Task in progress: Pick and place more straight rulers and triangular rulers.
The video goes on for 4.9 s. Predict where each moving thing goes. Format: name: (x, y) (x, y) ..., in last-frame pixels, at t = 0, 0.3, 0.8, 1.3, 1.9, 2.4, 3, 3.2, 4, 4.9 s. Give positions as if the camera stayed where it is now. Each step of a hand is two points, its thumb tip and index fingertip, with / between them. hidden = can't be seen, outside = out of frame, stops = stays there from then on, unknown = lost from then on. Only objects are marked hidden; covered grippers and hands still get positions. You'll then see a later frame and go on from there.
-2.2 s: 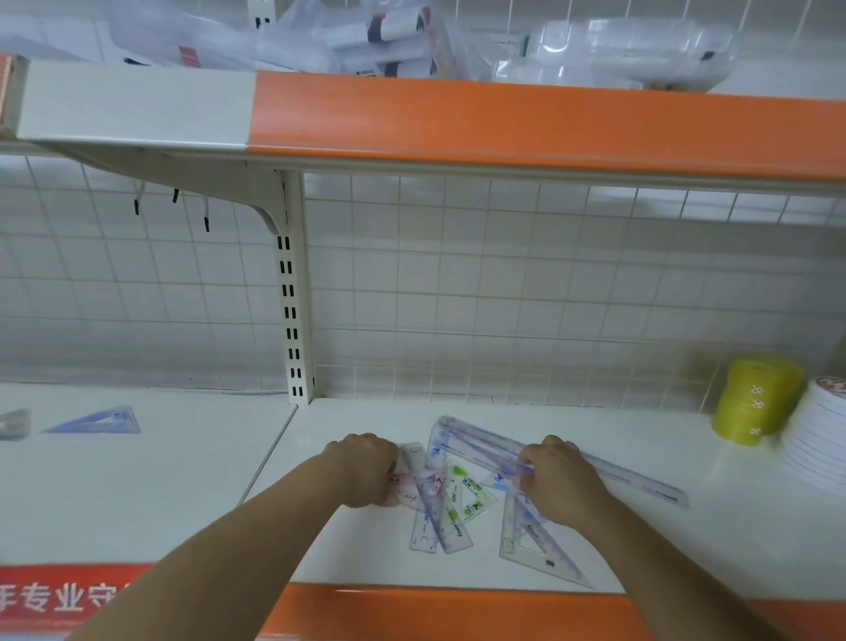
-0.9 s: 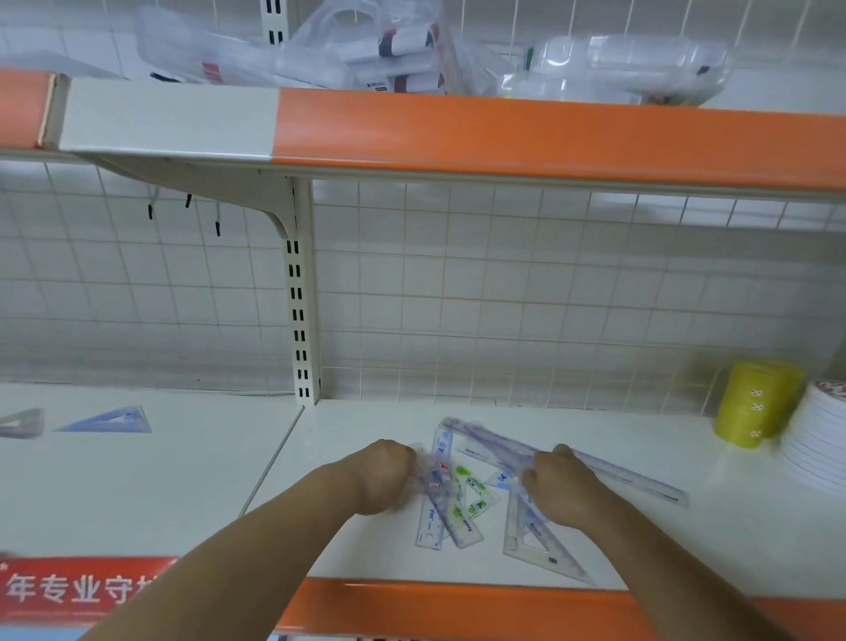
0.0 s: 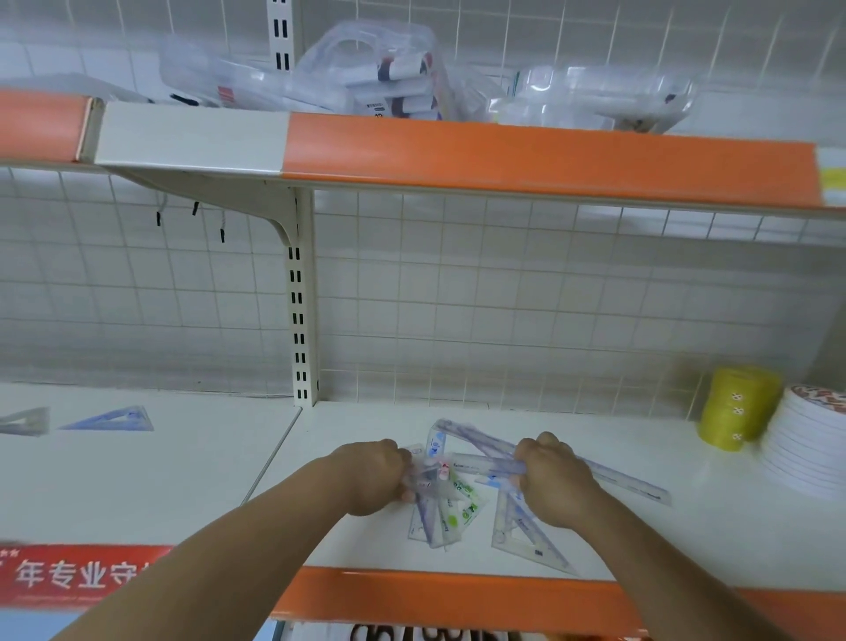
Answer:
clear triangular ruler with pink print: (428, 472) (416, 470) (321, 479) (1, 532) outside outside outside outside outside outside
short clear straight ruler: (484, 465) (488, 448) (385, 457) (108, 510) outside outside outside outside outside outside
left hand: (403, 480)/(397, 466) (400, 482)/(388, 461) (300, 494)/(294, 470) outside outside outside outside outside outside outside
right hand: (521, 473)/(519, 460) (527, 460)/(522, 448) (426, 467)/(415, 451) (148, 506)/(171, 474) outside outside outside outside outside outside

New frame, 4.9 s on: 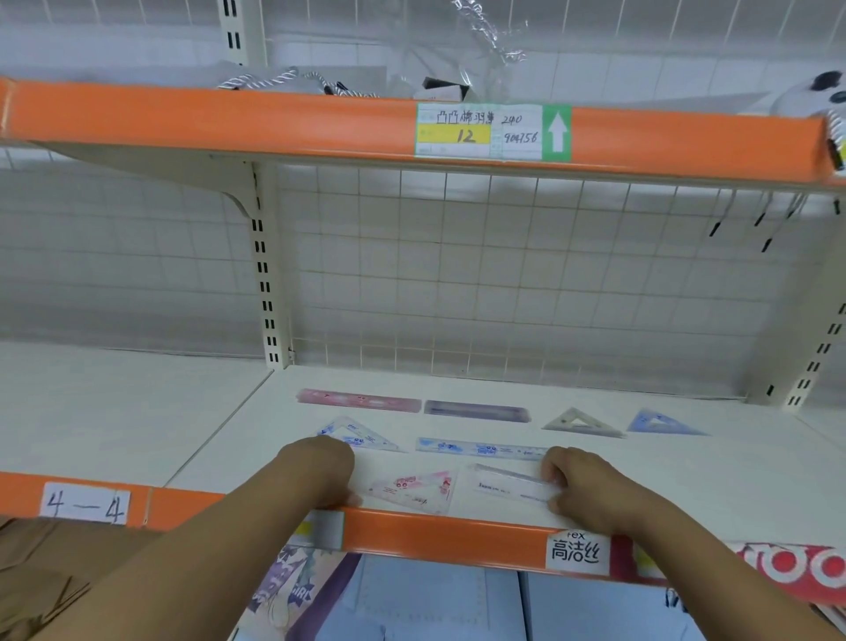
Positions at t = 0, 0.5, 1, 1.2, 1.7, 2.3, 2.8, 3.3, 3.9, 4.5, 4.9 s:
clear triangular ruler with pink print: (420, 490) (420, 490) (420, 490) (420, 490) (420, 490) (420, 490) (420, 490) (420, 490) (409, 493) (420, 474) (440, 439)
short clear straight ruler: (516, 485) (509, 466) (505, 459) (498, 454) (474, 411) (470, 405) (461, 407) (458, 408) (477, 410) stops
left hand: (360, 494)/(337, 468) (360, 494)/(337, 469) (361, 494)/(336, 468) (361, 495)/(336, 470) (360, 496)/(334, 472) (358, 498)/(334, 470) (360, 499)/(330, 472) (362, 498)/(331, 471) (361, 497)/(334, 472) (362, 492)/(329, 468) (392, 479)/(362, 458)
right hand: (549, 496)/(549, 485) (526, 484)/(535, 472) (520, 478)/(529, 464) (514, 471)/(506, 443) (506, 419)/(485, 403) (478, 407)/(472, 387) (468, 411)/(462, 404) (468, 414)/(466, 413) (418, 501)/(417, 470) (429, 479)/(424, 452) (471, 430)/(464, 453)

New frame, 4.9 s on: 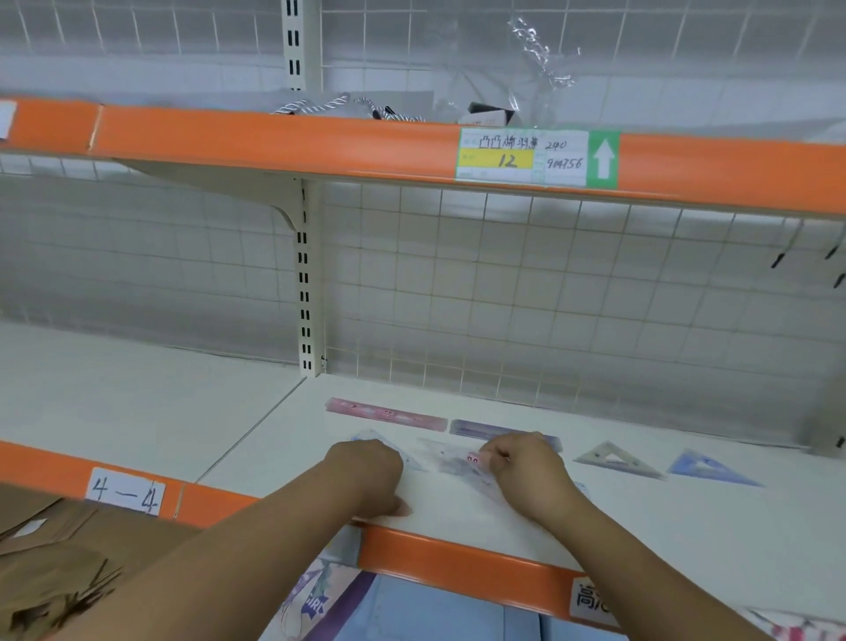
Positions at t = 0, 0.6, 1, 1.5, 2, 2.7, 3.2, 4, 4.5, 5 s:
clear triangular ruler with pink print: (464, 463) (564, 457) (624, 497) (688, 498) (632, 497) (632, 503) (637, 498) (665, 501) stops
left hand: (413, 499)/(384, 474) (488, 509)/(457, 483) (535, 517)/(509, 487) (625, 545)/(583, 506) (619, 547)/(574, 511) (608, 551)/(564, 513) (605, 553)/(563, 515) (672, 544)/(635, 510) outside/(810, 572) outside
right hand: (497, 456)/(488, 480) (597, 478)/(574, 451) (655, 509)/(636, 484) (757, 590)/(745, 561) (687, 583)/(694, 553) (678, 511)/(651, 508) (681, 516)/(644, 488) (760, 522)/(769, 536) outside outside

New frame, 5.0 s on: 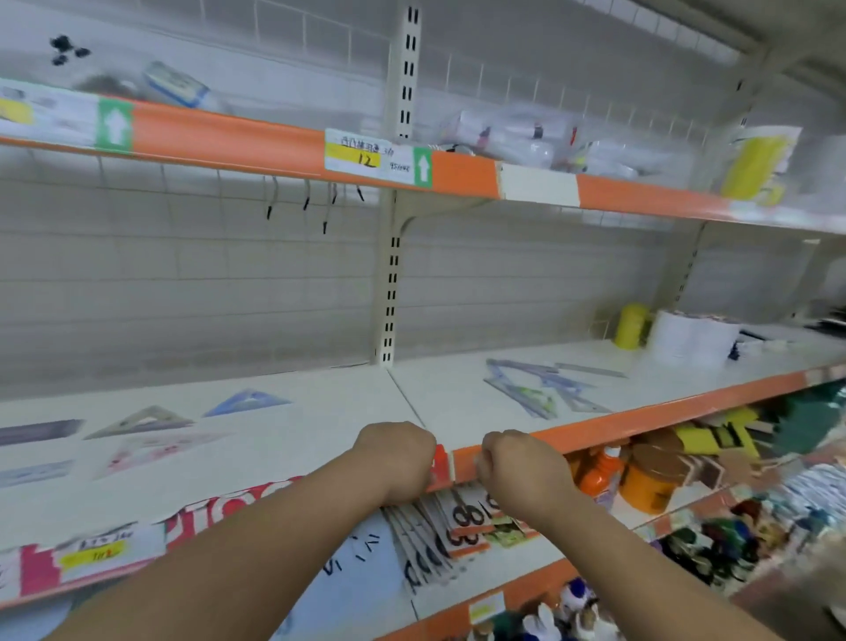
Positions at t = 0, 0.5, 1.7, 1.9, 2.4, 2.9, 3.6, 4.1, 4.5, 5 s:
short clear straight ruler: (516, 397) (516, 397) (523, 418) (522, 419) (516, 391) (523, 378) (476, 389) (335, 501) (89, 619) outside
short clear straight ruler: (526, 369) (526, 369) (526, 369) (528, 365) (531, 361) (533, 360) (495, 379) (376, 464) (202, 533) outside
left hand: (426, 461)/(414, 455) (500, 417)/(482, 408) (537, 385)/(498, 388) (531, 387)/(498, 390) (509, 388)/(509, 390) (530, 383)/(510, 382) (474, 394)/(450, 388) (323, 524)/(283, 516) outside outside
right hand: (477, 448)/(493, 462) (523, 409)/(537, 420) (548, 363)/(563, 365) (538, 373)/(543, 371) (556, 367)/(559, 361) (545, 362)/(549, 359) (508, 378)/(505, 371) (401, 460)/(389, 441) (237, 530)/(238, 502) (24, 487)/(39, 450)

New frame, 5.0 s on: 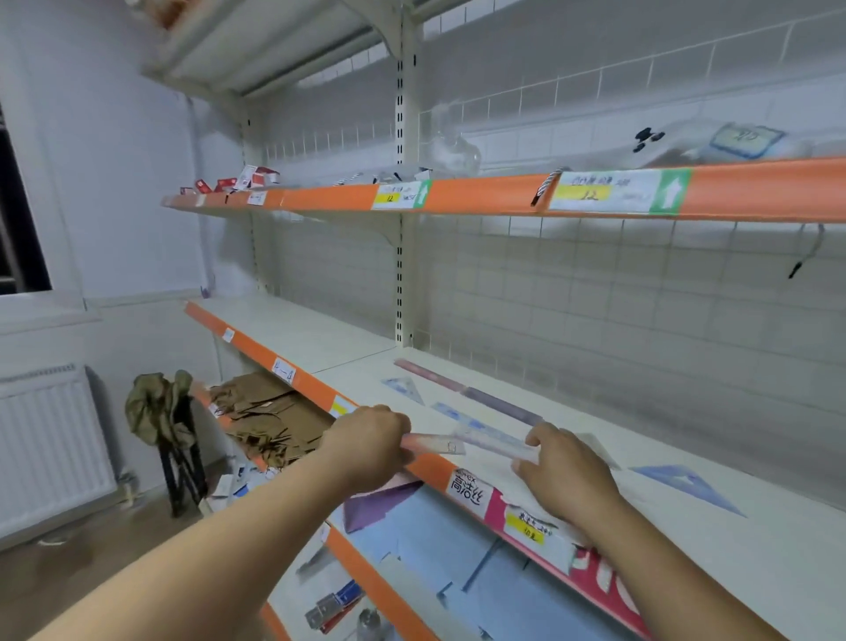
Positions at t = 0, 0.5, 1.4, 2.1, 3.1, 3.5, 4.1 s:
short clear straight ruler: (432, 444) (429, 406) (434, 430) (414, 424) stops
short clear straight ruler: (500, 445) (483, 417) (468, 448) (469, 449) (482, 414) (478, 394) (488, 400)
left hand: (413, 447)/(403, 429) (412, 400)/(410, 392) (417, 419)/(426, 415) (372, 401)/(376, 391) stops
right hand: (513, 454)/(526, 433) (493, 420)/(508, 411) (474, 462)/(484, 449) (488, 461)/(486, 447) (483, 420)/(495, 408) (497, 403)/(491, 404) (498, 402)/(498, 403)

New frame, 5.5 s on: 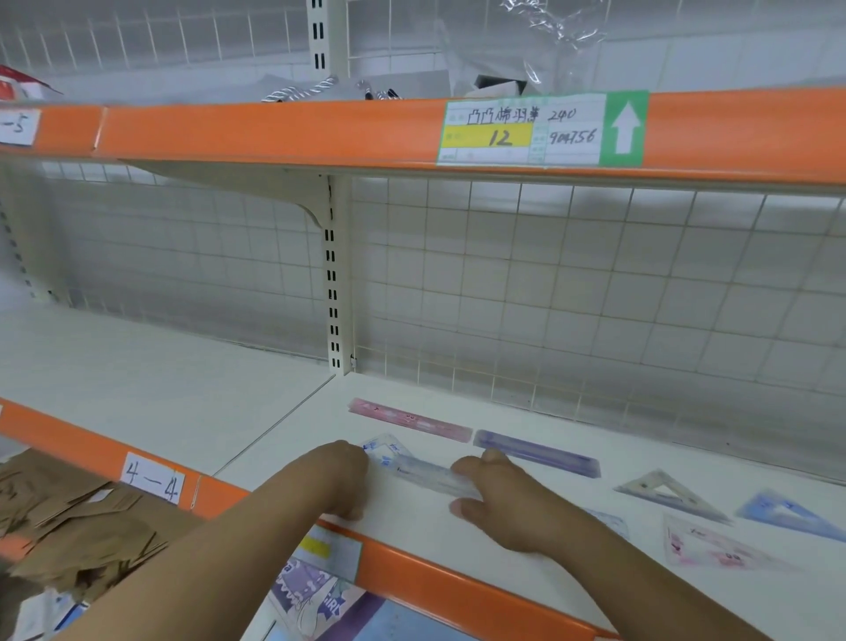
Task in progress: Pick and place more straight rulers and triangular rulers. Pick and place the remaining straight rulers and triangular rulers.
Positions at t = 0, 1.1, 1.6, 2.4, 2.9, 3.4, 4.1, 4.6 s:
short clear straight ruler: (434, 477) (510, 445) (510, 444) (538, 450) (538, 450) (538, 450) (538, 450) hidden
left hand: (355, 498)/(352, 475) (356, 503)/(350, 477) (359, 500)/(355, 472) (436, 454)/(424, 448) (556, 509)/(529, 496) outside outside outside
right hand: (447, 497)/(447, 472) (525, 461)/(522, 436) (517, 441)/(523, 430) (539, 471)/(562, 504) (679, 544)/(714, 583) outside outside outside

